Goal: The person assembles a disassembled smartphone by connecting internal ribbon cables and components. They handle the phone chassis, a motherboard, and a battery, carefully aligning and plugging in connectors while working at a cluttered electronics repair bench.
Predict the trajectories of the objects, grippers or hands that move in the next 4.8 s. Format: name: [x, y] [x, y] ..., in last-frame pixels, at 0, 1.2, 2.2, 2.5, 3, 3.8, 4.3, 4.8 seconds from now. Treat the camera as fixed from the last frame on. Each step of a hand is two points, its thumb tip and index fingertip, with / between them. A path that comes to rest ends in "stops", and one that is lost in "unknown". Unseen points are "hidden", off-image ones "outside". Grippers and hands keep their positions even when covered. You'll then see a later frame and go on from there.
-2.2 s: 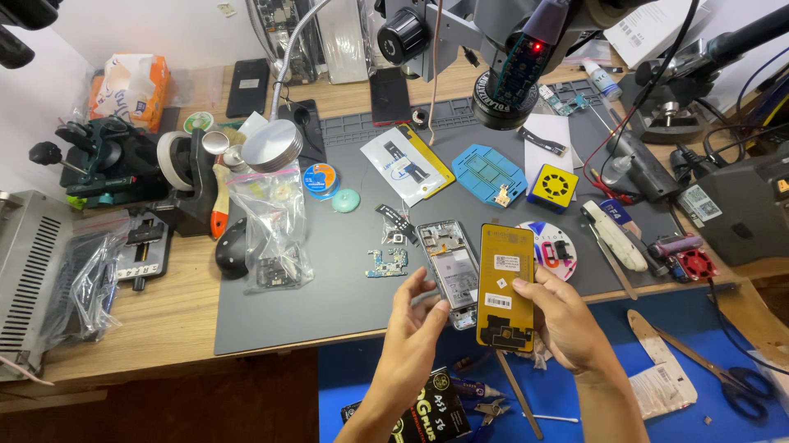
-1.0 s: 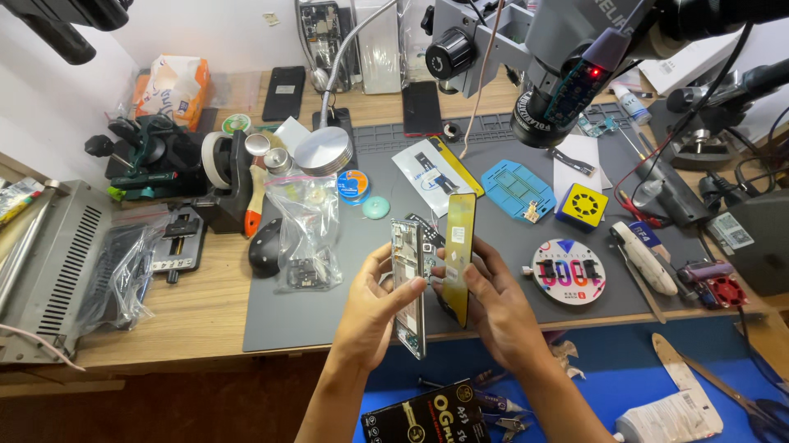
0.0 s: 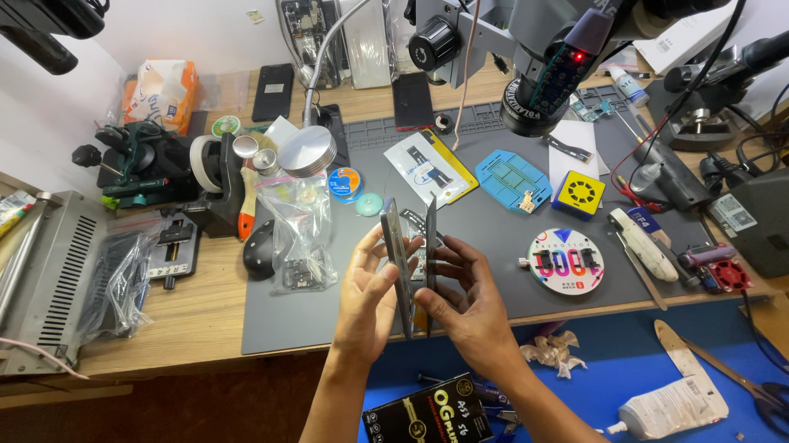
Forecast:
open smartphone chassis with battery: [397, 268] [406, 264] [403, 253] [408, 264] [388, 263] [385, 270] [362, 293] [353, 300]
left hand: [394, 267]/[388, 224] [406, 274]/[393, 226] [410, 259]/[378, 228] [398, 265]/[413, 247] [382, 266]/[390, 253] [383, 270]/[384, 256] [366, 290]/[366, 261] [356, 296]/[352, 266]
right hand: [422, 293]/[444, 241] [415, 297]/[422, 253] [435, 275]/[418, 257] [440, 267]/[414, 260] [426, 287]/[420, 283] [422, 299]/[419, 284] [427, 296]/[415, 286] [418, 271]/[426, 248]

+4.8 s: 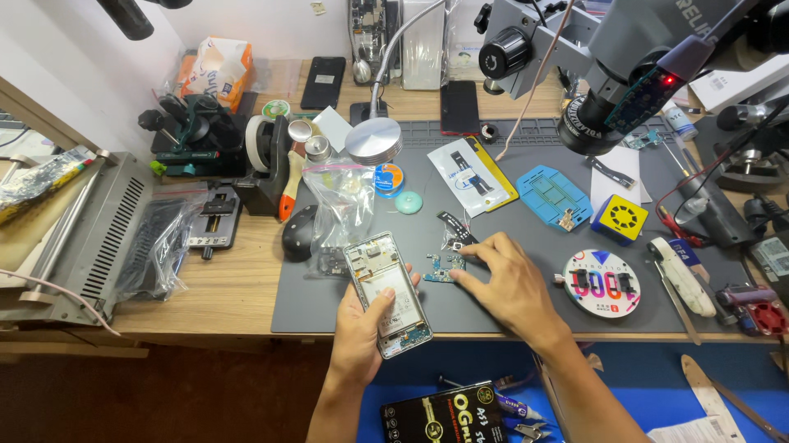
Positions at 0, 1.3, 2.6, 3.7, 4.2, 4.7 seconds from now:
open smartphone chassis with battery: [388, 295] [443, 323] stops
blue phone motherboard: [445, 266] [443, 277] [450, 283] [441, 275] stops
left hand: [393, 291]/[390, 262] [450, 318]/[451, 286] [454, 320]/[455, 288] [419, 293]/[455, 285] [448, 314]/[444, 281] [448, 316]/[446, 280]
right hand: [453, 275]/[461, 254] [460, 273]/[463, 268] [469, 270]/[468, 272] [449, 270]/[444, 253] [446, 289]/[441, 254] [446, 288]/[443, 259]

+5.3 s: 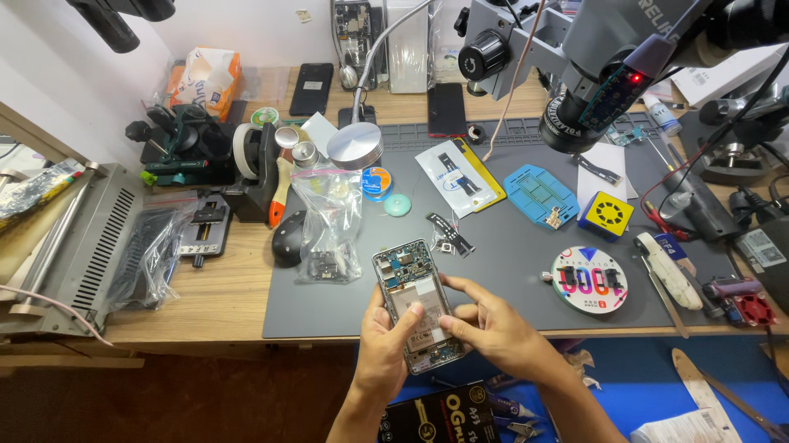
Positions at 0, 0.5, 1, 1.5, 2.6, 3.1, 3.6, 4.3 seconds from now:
blue phone motherboard: [404, 265] [407, 264] [420, 260] [418, 261] [422, 261] [422, 262] [420, 261] [404, 255]
left hand: [420, 303]/[413, 273] [425, 295]/[426, 269] [431, 288]/[433, 271] [431, 288]/[432, 265] [436, 288]/[437, 264] [436, 288]/[436, 264] [433, 287]/[434, 263] [424, 280]/[422, 255]
right hand: [444, 322]/[437, 279] [444, 317]/[441, 274] [461, 261]/[449, 253] [446, 257]/[444, 253] [447, 255]/[445, 253] [445, 257]/[446, 255] [446, 256]/[443, 257] [454, 299]/[447, 301]

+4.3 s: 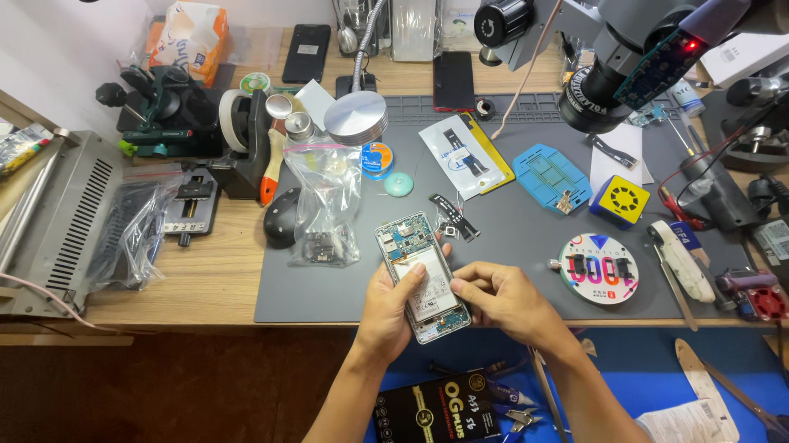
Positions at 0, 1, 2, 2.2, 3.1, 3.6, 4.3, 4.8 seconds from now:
open smartphone chassis with battery: [422, 277] [419, 273] [411, 270] [416, 272] [408, 272] [392, 276] [392, 280] [410, 246]
blue phone motherboard: [406, 237] [403, 234] [394, 229] [399, 230] [390, 229] [365, 237] [371, 237] [391, 207]
left hand: [426, 265]/[425, 237] [430, 276]/[429, 239] [424, 270]/[426, 236] [427, 273]/[428, 241] [422, 271]/[436, 246] [408, 280]/[412, 241] [396, 279]/[395, 245] [417, 243]/[414, 209]
right hand: [455, 284]/[448, 285] [450, 282]/[443, 278] [453, 310]/[447, 296] [457, 309]/[452, 303] [455, 329]/[447, 308] [459, 281]/[444, 276] [462, 227]/[460, 208] [461, 225]/[459, 209]

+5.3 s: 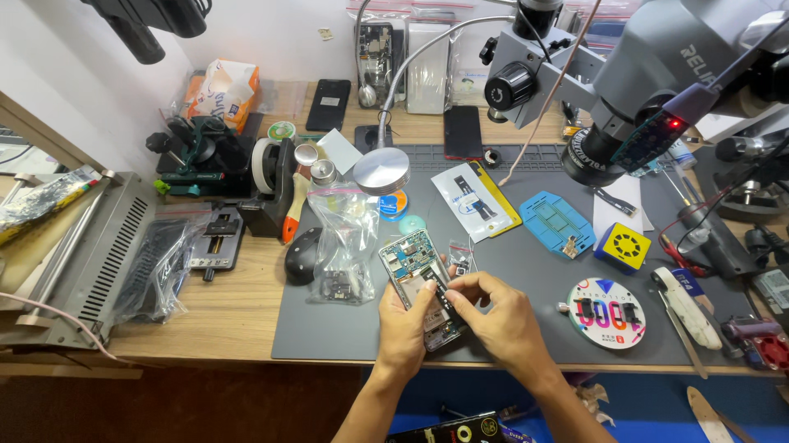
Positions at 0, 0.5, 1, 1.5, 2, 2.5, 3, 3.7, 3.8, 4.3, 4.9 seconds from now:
black ribbon cable: [444, 302] [436, 283] [437, 286] [449, 301] [449, 303] [448, 302] [448, 302] [450, 303] [449, 303] [450, 299] [440, 292]
right hand: [451, 297]/[449, 292] [443, 299]/[433, 268] [441, 297]/[437, 263] [442, 263]/[440, 233] [441, 262]/[438, 238] [443, 262]/[441, 232] [442, 263]/[440, 239] [441, 261]/[437, 238] [441, 261]/[437, 237] [439, 258]/[435, 236] [453, 324]/[453, 299]

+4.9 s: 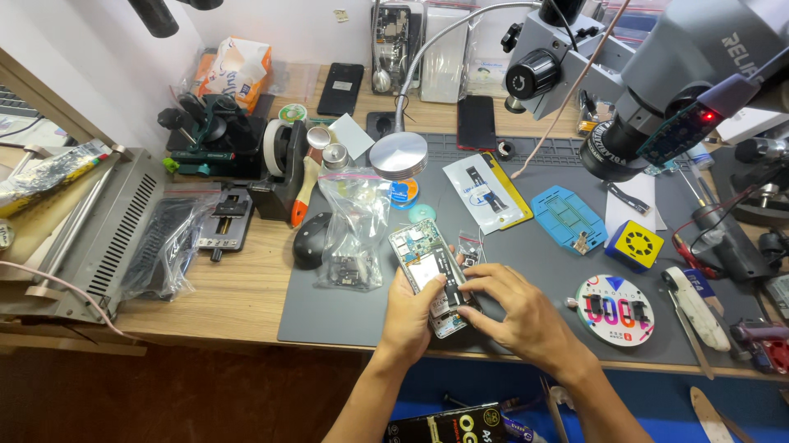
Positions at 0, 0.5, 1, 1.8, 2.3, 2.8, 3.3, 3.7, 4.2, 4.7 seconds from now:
open smartphone chassis with battery: [432, 278] [432, 279] [441, 282] [442, 285] [437, 283] [439, 283] [442, 285] stops
blue phone motherboard: [417, 242] [418, 243] [426, 245] [430, 247] [424, 244] [426, 246] [431, 246] stops
black ribbon cable: [450, 281] [451, 283] [462, 285] [463, 297] [456, 286] [456, 288] [460, 294] stops
right hand: [461, 313]/[462, 289] [472, 311]/[467, 302] [485, 316]/[476, 290] [458, 269]/[455, 249] [480, 309]/[481, 312] [471, 316]/[482, 332] [457, 258]/[457, 247] [452, 257]/[457, 258] stops

